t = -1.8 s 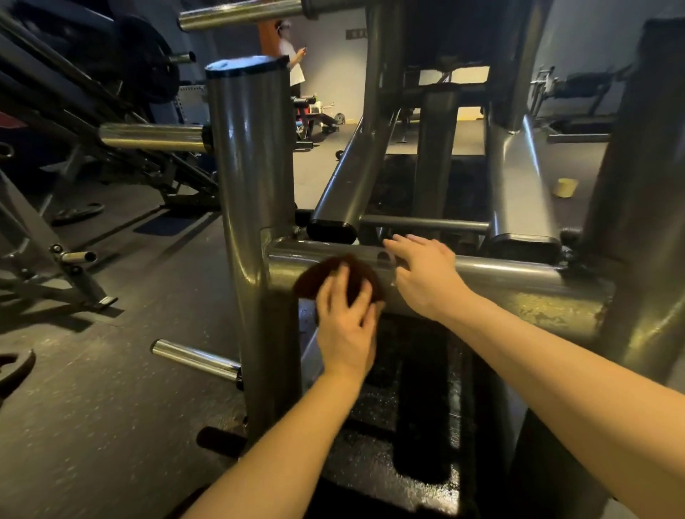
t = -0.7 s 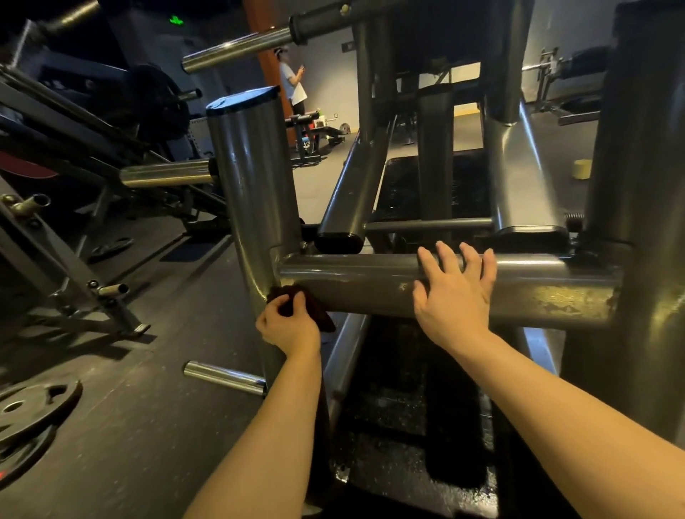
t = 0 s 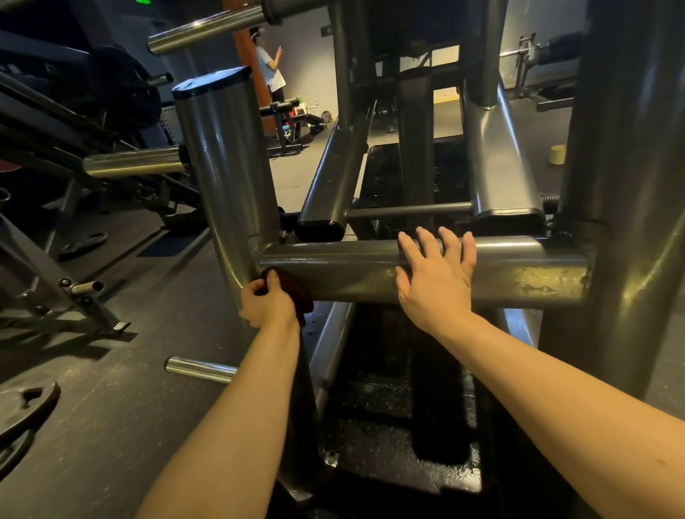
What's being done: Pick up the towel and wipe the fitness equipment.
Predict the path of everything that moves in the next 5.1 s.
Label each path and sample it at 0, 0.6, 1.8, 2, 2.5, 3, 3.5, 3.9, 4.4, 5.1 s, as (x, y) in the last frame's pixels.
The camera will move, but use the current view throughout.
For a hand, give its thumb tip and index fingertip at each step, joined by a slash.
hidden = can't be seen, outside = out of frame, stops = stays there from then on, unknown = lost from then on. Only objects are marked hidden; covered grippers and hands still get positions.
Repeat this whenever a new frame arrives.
dark red towel: (290, 293) (400, 325) (539, 300) (449, 298) (436, 227) (298, 249) (272, 237) (262, 187) (192, 52) outside
left hand: (271, 273)/(266, 280) (403, 296)/(405, 289) (371, 266)/(355, 235) (372, 265)/(357, 236) (336, 267)/(325, 239) (268, 280)/(246, 265) (255, 277)/(236, 265) (212, 232)/(217, 229) (173, 62)/(183, 80) outside
right hand: (398, 265)/(403, 231) (430, 301)/(404, 305) (532, 296)/(547, 302) (441, 295)/(453, 300) (418, 263)/(417, 252) (302, 268)/(298, 258) (271, 254)/(272, 247) (262, 182)/(269, 182) (168, 13)/(193, 32) outside

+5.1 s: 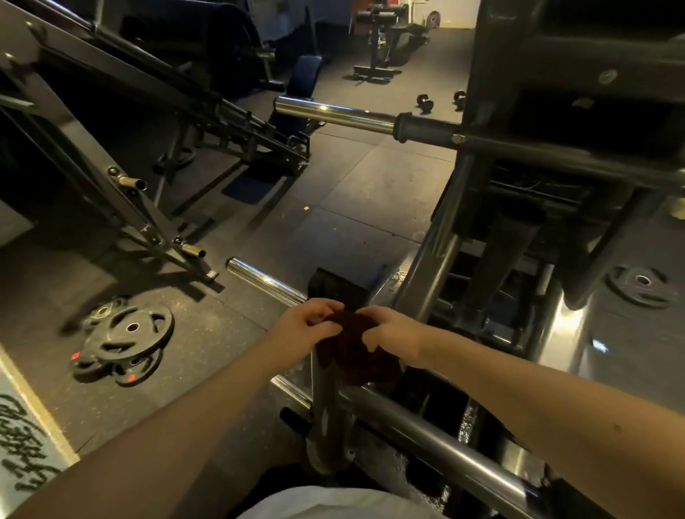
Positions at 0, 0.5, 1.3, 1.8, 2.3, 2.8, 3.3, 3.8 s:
dark red towel: (359, 349) (318, 323) (347, 267) (325, 283) (330, 280) (331, 289) (356, 324) (359, 325)
left hand: (337, 326)/(342, 323) (313, 311)/(321, 290) (308, 272)/(319, 257) (310, 283)/(323, 271) (318, 268)/(326, 267) (317, 269)/(326, 269) (320, 267)/(328, 269) (324, 267)/(324, 269)
right hand: (359, 349)/(350, 326) (319, 324)/(319, 302) (332, 279)/(346, 274) (323, 294)/(329, 278) (331, 284)/(337, 271) (333, 286)/(341, 270) (356, 285)/(362, 292) (360, 286)/(369, 287)

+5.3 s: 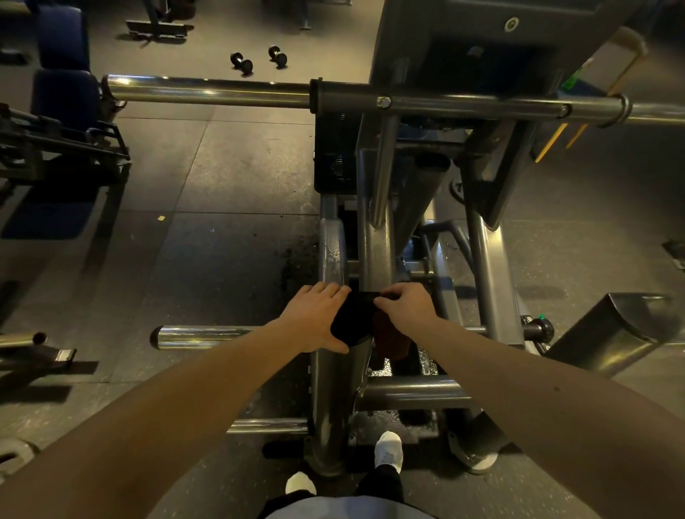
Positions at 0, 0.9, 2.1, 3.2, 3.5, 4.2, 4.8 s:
dark red towel: (390, 334) (346, 305) (355, 349) (373, 338) (368, 341) (353, 384) (342, 388)
left hand: (349, 346)/(348, 284) (302, 311)/(309, 299) (344, 335)/(329, 292) (339, 354)/(331, 316) (340, 360)/(322, 325) (336, 357)/(320, 335) (318, 383)/(317, 368)
right hand: (378, 298)/(380, 293) (322, 318)/(309, 293) (363, 351)/(378, 333) (372, 347)/(382, 325) (374, 341)/(384, 317) (339, 389)/(345, 383) (332, 398)/(327, 389)

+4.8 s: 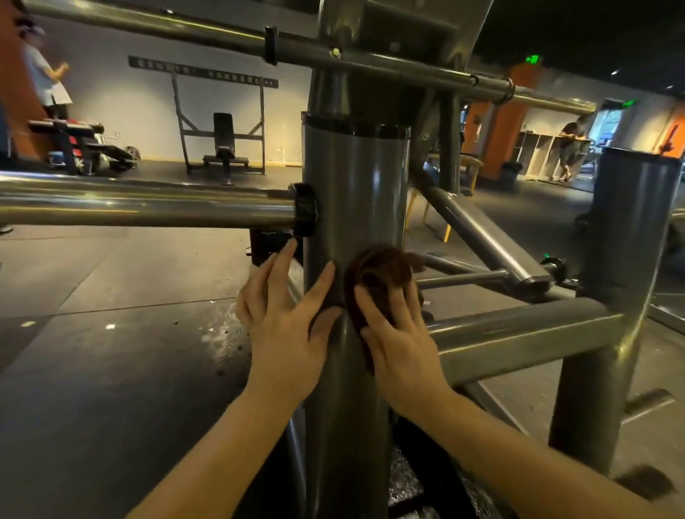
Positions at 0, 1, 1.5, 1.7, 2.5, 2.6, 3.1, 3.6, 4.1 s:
dark red towel: (379, 280) (397, 215) (394, 379) (433, 316) (449, 351) (451, 346) (389, 300) (378, 451) outside
left hand: (331, 301)/(327, 261) (335, 378)/(319, 325) (332, 423)/(314, 366) (332, 422)/(312, 367) (332, 422)/(313, 367) (332, 422)/(314, 367) (332, 421)/(312, 366) (328, 460)/(300, 409) (325, 481)/(307, 438)
right hand: (362, 329)/(354, 282) (371, 257)/(389, 212) (363, 424)/(381, 377) (419, 341)/(438, 305) (411, 306)/(394, 309) (409, 310)/(394, 308) (395, 300)/(411, 260) (367, 457)/(407, 423) (377, 517)/(399, 487)

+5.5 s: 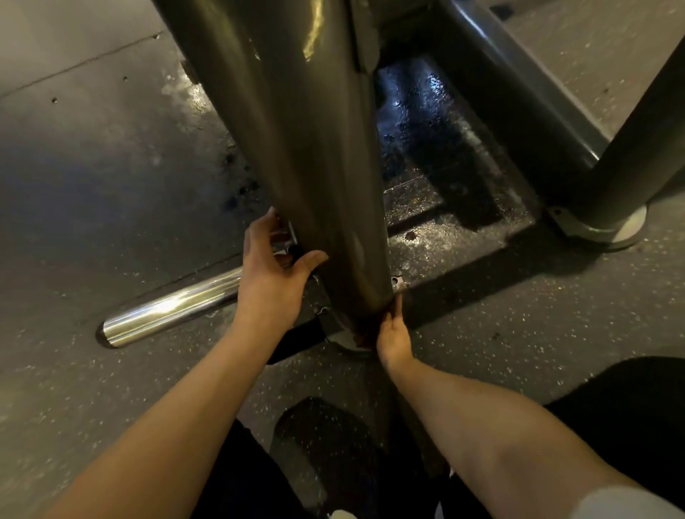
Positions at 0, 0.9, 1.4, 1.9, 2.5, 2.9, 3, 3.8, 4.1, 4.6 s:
dark red towel: (374, 324) (366, 239) (309, 217) (176, 52) hidden hidden hidden hidden hidden hidden
left hand: (320, 250)/(279, 212) (344, 237)/(303, 191) (287, 185)/(286, 158) unknown
right hand: (384, 313)/(399, 291) (400, 203)/(382, 189) (334, 207)/(315, 174) outside unknown

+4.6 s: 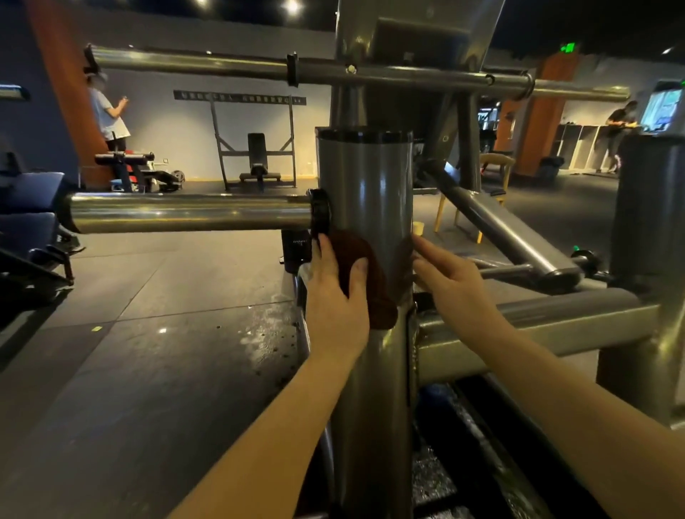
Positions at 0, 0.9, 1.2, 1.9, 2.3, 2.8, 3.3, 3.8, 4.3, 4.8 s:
dark red towel: (359, 275) (346, 409) (349, 379) (352, 438) outside outside outside outside (287, 509) outside
left hand: (359, 255)/(324, 229) (358, 414)/(327, 374) (362, 383)/(327, 344) (357, 444)/(325, 407) outside/(333, 493) outside outside outside outside outside
right hand: (418, 261)/(412, 235) (413, 440)/(424, 414) (400, 466)/(395, 444) (408, 478)/(412, 437) (415, 487)/(414, 444) outside outside outside outside outside

